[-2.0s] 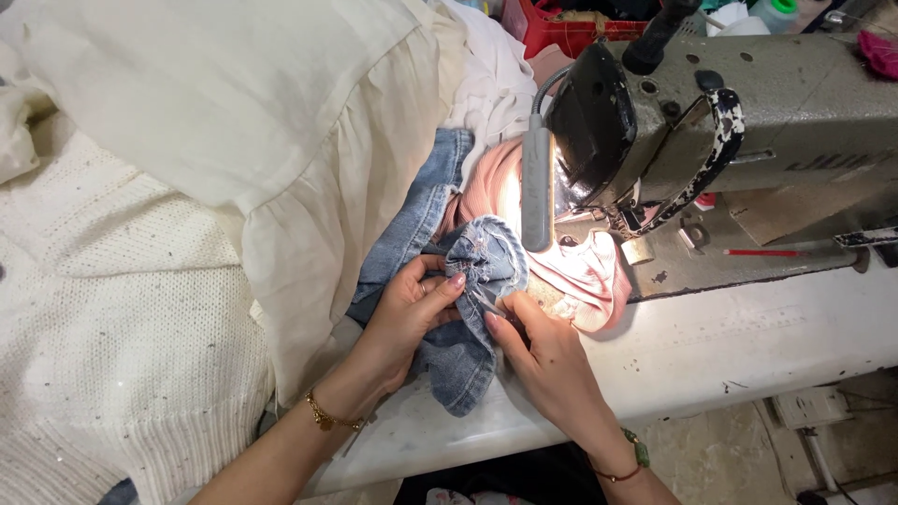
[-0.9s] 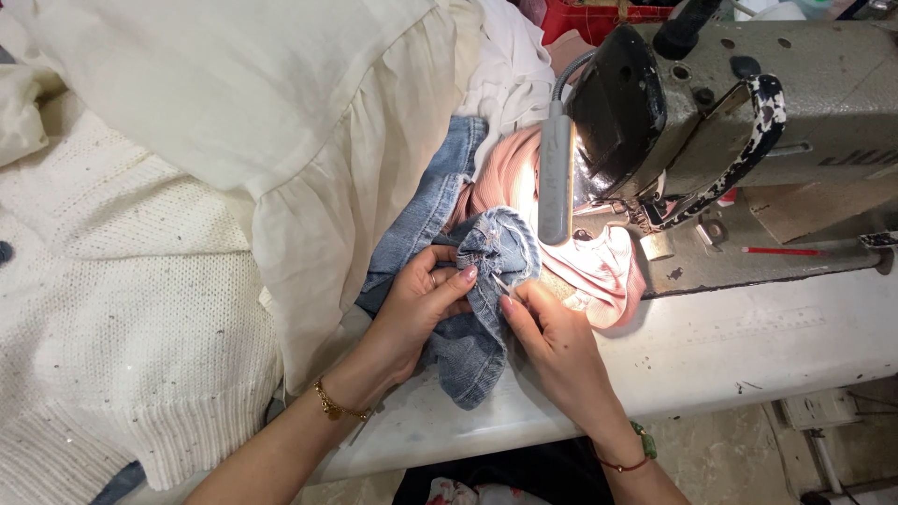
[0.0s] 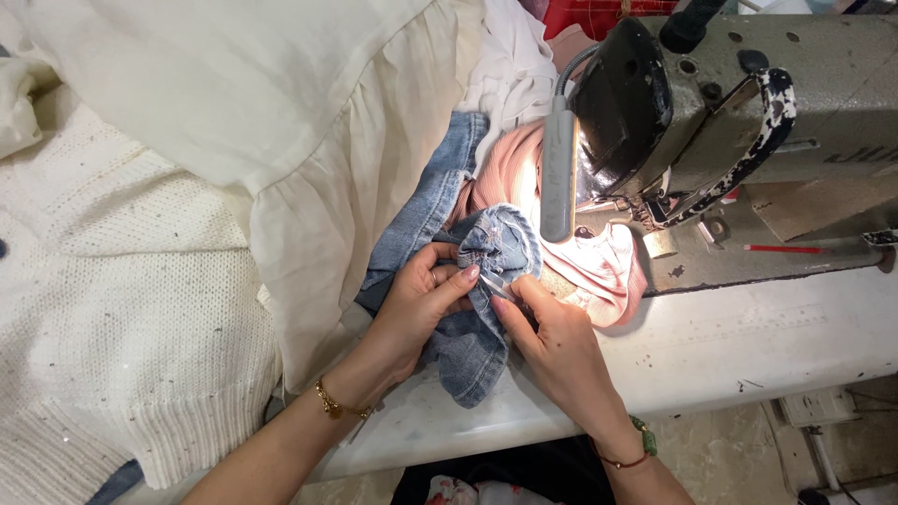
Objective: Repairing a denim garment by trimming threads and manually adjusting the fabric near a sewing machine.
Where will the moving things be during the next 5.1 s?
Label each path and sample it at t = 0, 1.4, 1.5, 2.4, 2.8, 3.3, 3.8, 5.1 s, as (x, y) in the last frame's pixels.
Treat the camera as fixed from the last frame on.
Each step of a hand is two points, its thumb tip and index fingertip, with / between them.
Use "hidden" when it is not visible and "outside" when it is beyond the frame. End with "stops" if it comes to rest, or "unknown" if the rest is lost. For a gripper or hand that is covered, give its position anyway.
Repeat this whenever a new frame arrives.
blue denim garment: (469, 247) (467, 245) (465, 241) (441, 266) (441, 266) (441, 266) (441, 266) (462, 253)
metal thread snips: (505, 293) (522, 297) (538, 308) (529, 315) (534, 321) (535, 298) (518, 310) (542, 320)
left hand: (472, 267)/(472, 255) (467, 261)/(470, 251) (470, 268)/(462, 250) outside/(318, 502) (382, 468)/(366, 455) outside (447, 504)/(405, 473) (484, 273)/(494, 289)
right hand: (499, 304)/(514, 311) (515, 300)/(517, 314) (521, 307)/(534, 297) (509, 323)/(529, 315) (513, 326)/(533, 304) (522, 308)/(534, 290) (501, 319)/(519, 305) (520, 326)/(530, 310)

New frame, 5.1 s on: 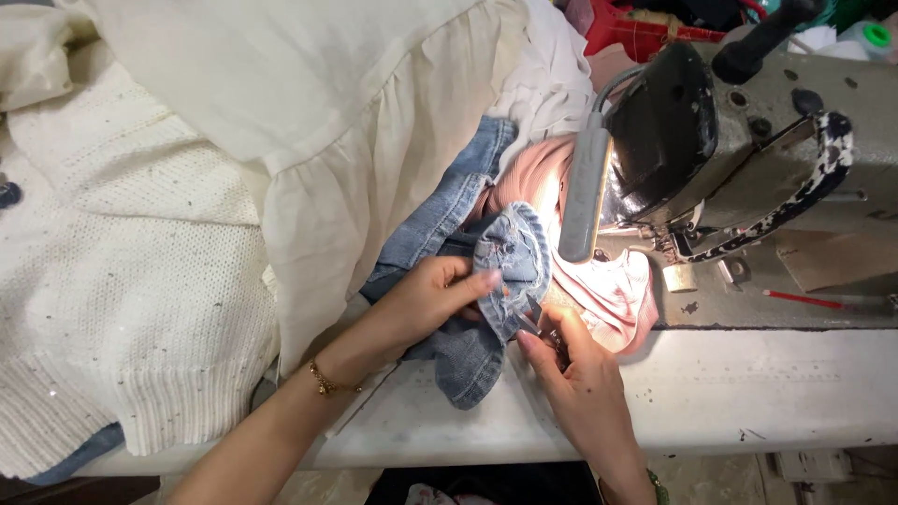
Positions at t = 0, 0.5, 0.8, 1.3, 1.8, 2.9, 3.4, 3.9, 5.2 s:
blue denim garment: (474, 255) (474, 251) (470, 249) (476, 252) (468, 254) (465, 252) (467, 252) (447, 266) (451, 270)
metal thread snips: (549, 334) (542, 361) (553, 318) (542, 320) (541, 350) (525, 370) (529, 369) (560, 337) (523, 350)
left hand: (495, 279)/(502, 295) (491, 281)/(506, 287) (476, 277)/(491, 281) (508, 328)/(482, 318) (489, 301)/(491, 302) (487, 292)/(492, 294) (488, 292)/(497, 293) (474, 391)/(463, 345) (457, 330)/(462, 318)
right hand: (525, 337)/(537, 322) (555, 326)/(499, 330) (534, 328)/(521, 302) (518, 326)/(517, 302) (548, 326)/(506, 323) (532, 331)/(497, 354) (532, 323)/(511, 345) (541, 342)/(532, 331) (513, 367)/(527, 338)

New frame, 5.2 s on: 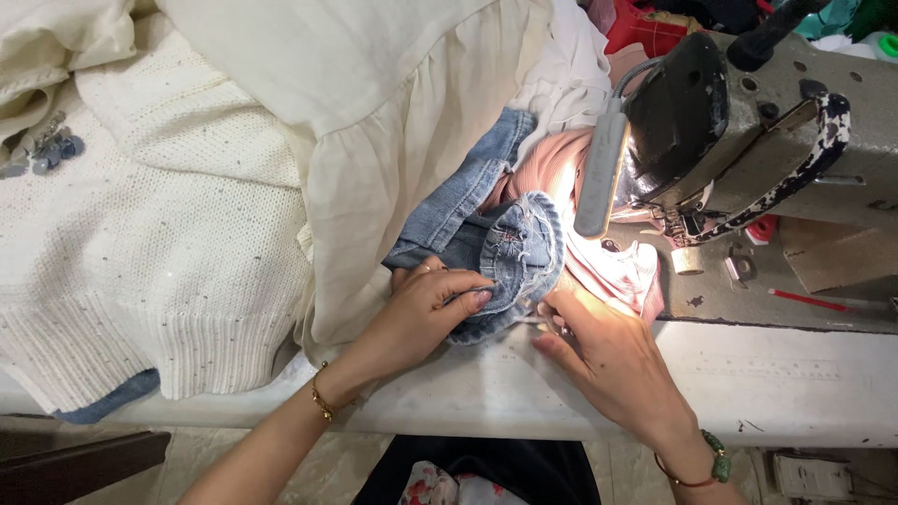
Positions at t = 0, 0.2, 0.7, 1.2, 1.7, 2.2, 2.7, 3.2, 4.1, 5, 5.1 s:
blue denim garment: (480, 245) (480, 245) (482, 243) (483, 243) (481, 242) (475, 245) (474, 239) (476, 250) (480, 246) (468, 247) (460, 245)
metal thread snips: (547, 321) (546, 319) (543, 313) (536, 309) (544, 309) (523, 304) (548, 284) (565, 277) (576, 263) (570, 265) (567, 269)
left hand: (485, 300)/(489, 291) (486, 302)/(491, 290) (484, 307)/(493, 294) (495, 322)/(485, 319) (490, 308)/(484, 299) (486, 343)/(436, 324) (451, 324)/(454, 300) (453, 262)/(426, 262) (430, 319)/(426, 278) (397, 268)/(419, 263) (385, 244)/(407, 239)
right hand: (537, 336)/(551, 310) (536, 327)/(560, 319) (527, 325)/(558, 318) (525, 320)/(550, 316) (533, 322)/(562, 318) (511, 311)/(504, 286) (520, 290)/(524, 292) (543, 274)/(529, 279) (553, 268)/(550, 277) (551, 263)/(543, 265) (547, 270)/(539, 266)

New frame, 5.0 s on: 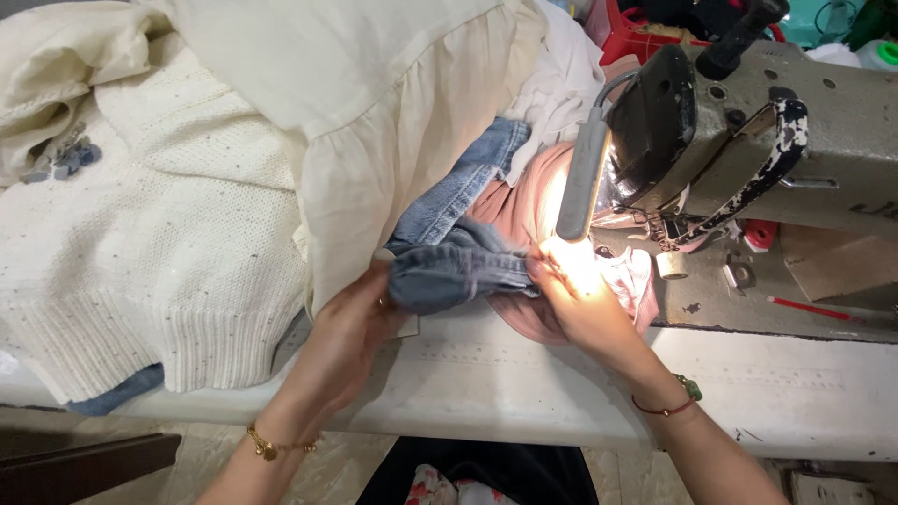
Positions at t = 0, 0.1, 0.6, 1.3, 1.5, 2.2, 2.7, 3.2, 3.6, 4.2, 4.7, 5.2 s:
blue denim garment: (456, 252) (448, 251) (477, 253) (458, 203) (461, 201) (457, 203) (457, 202) (459, 202) stops
metal thread snips: (556, 269) (552, 274) (557, 281) (557, 275) (556, 272) (627, 289) (595, 356) (551, 355) (545, 336) stops
left hand: (387, 272)/(408, 267) (375, 249)/(397, 245) (473, 196)/(464, 189) (518, 271)/(503, 265) (515, 264)/(505, 267) (510, 274)/(484, 282) (513, 267)/(505, 271) (514, 266)/(503, 272) (516, 269)/(505, 274) (519, 270)/(498, 278) stops
right hand: (536, 268)/(530, 271) (532, 274)/(527, 271) (528, 288)/(530, 290) (536, 275)/(530, 270) (536, 273)/(532, 274) (619, 288)/(622, 286) (617, 339)/(570, 327) (552, 311)/(523, 334) (541, 303)/(523, 329) (535, 301)/(519, 329) (536, 302)/(518, 328) (538, 300)/(530, 326)

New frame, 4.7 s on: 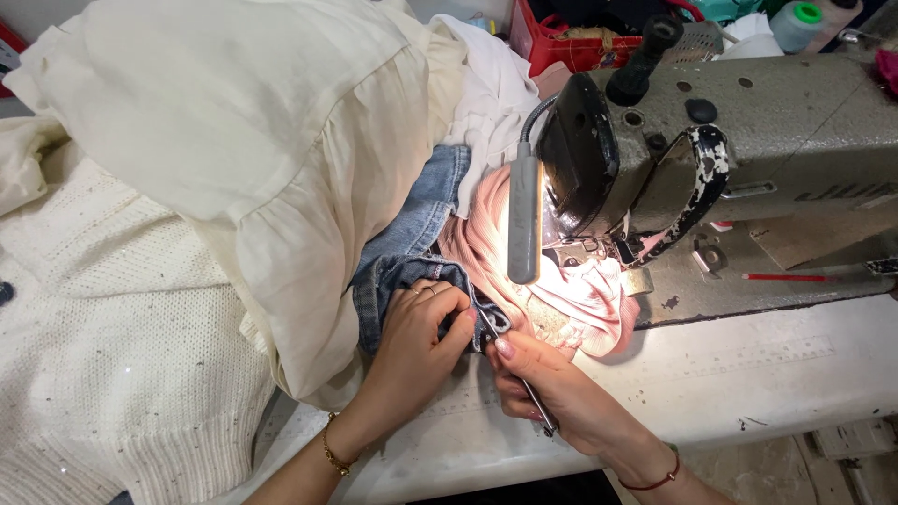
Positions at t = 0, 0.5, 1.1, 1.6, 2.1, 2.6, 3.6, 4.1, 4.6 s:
blue denim garment: (408, 258) (406, 260) (405, 261) (403, 265) (405, 272) (402, 273) stops
metal thread snips: (516, 368) (518, 369) (517, 370) (504, 339) (513, 363) (515, 370) (508, 369) (510, 364) (487, 340)
right hand: (504, 341)/(491, 371) (505, 340)/(503, 368) (517, 358)/(490, 375) (507, 347)/(484, 352) (503, 337)/(484, 357) (498, 328)/(488, 355) (496, 334)/(486, 359) (500, 332)/(484, 357) (490, 340)/(482, 359)

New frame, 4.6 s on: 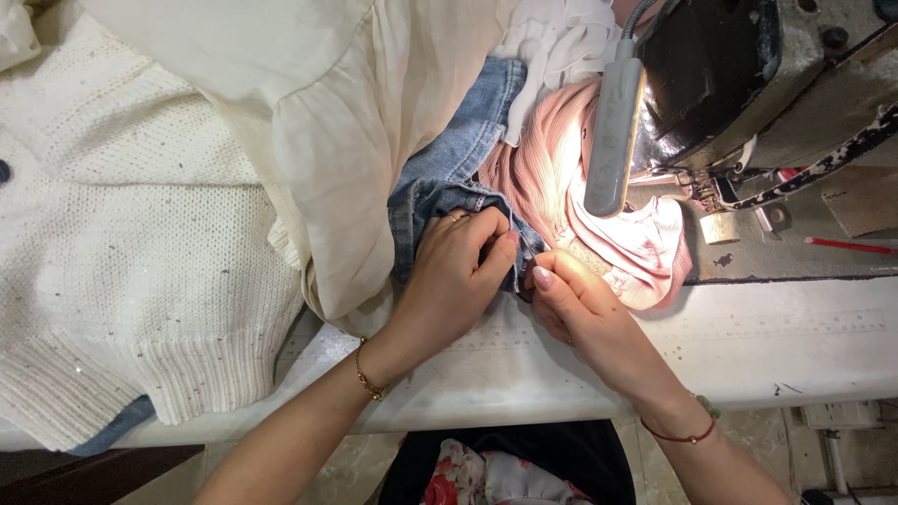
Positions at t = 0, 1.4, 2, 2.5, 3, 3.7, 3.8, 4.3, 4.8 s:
blue denim garment: (449, 184) (450, 184) (450, 183) (448, 182) (450, 180) (460, 207) stops
metal thread snips: (537, 272) (556, 278) (550, 278) (563, 244) (551, 226) (598, 259) (611, 266) (561, 302) (557, 306)
left hand: (512, 237)/(497, 252) (513, 245)/(492, 261) (511, 255)/(491, 268) (508, 257)/(495, 249) (516, 236)/(491, 210) (518, 252)/(517, 242) (516, 252)/(511, 249) (519, 245)/(513, 247) (519, 255)/(509, 255)
right hand: (542, 272)/(528, 292) (544, 248)/(544, 284) (542, 260)/(542, 290) (530, 257)/(523, 198) (524, 233)/(513, 214) (564, 260)/(560, 250) (590, 264)/(590, 271) (568, 274)/(532, 246) (567, 264)/(535, 235)

